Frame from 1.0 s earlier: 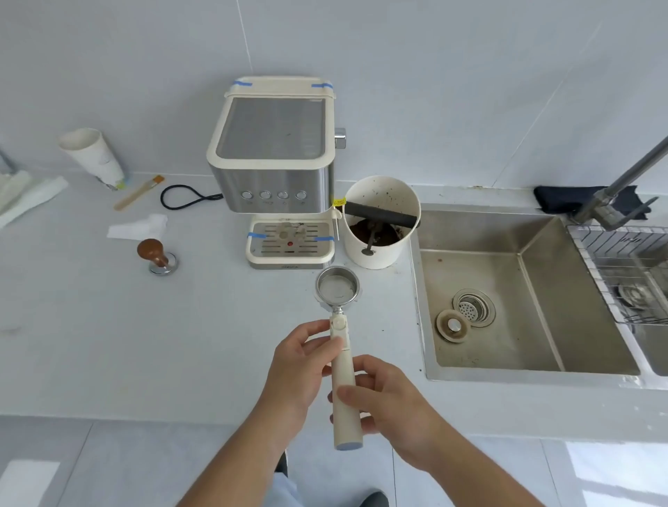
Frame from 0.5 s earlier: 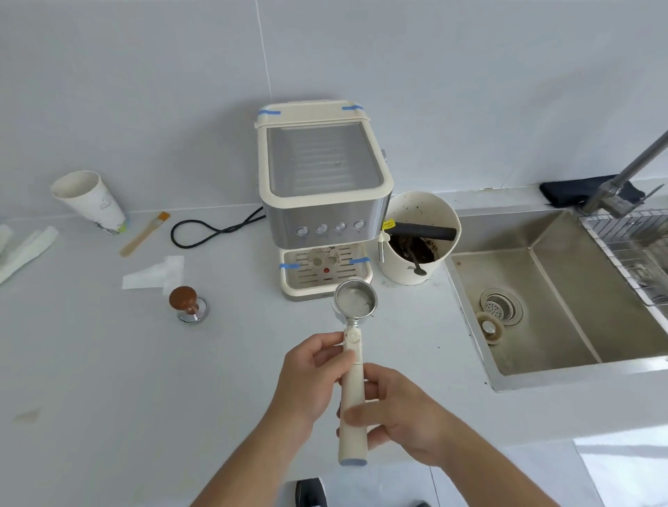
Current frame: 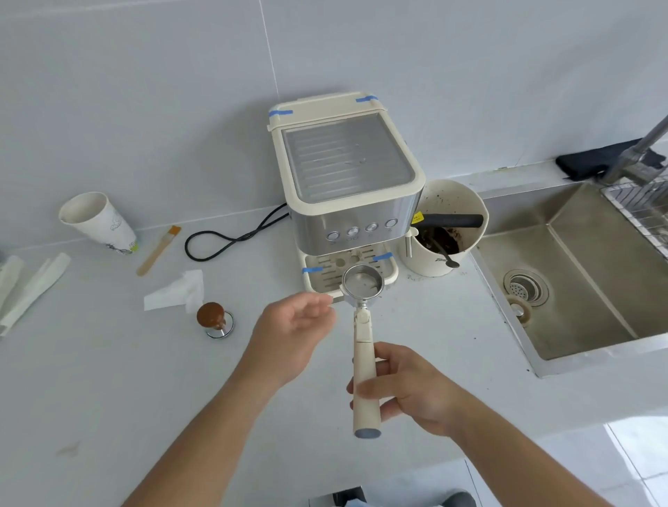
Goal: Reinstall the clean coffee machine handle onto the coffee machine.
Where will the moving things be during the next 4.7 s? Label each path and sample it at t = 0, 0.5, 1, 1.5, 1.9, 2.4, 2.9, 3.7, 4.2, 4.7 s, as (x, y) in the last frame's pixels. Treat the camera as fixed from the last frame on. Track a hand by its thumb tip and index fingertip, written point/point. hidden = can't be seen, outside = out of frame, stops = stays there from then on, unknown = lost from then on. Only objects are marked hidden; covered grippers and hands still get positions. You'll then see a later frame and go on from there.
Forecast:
cream-handled portafilter: (363, 348) (357, 324) (354, 301) (338, 275) (314, 266) (294, 259) (299, 263) (338, 273) (352, 273) (359, 271)
left hand: (335, 314)/(336, 304) (356, 172)/(356, 156) (374, 176)/(370, 147) (373, 176)/(370, 147) (372, 176)/(370, 148) (372, 173)/(370, 146) (372, 175)/(370, 147) (374, 176)/(370, 148) (375, 182)/(371, 150) (376, 183)/(369, 150)
right hand: (358, 394)/(351, 370) (349, 362)/(343, 345) (344, 334)/(340, 318) (320, 296)/(321, 278) (289, 273)/(301, 262) (270, 255)/(291, 246) (276, 267)/(294, 256) (320, 293)/(324, 275) (337, 303)/(337, 280) (348, 303)/(343, 280)

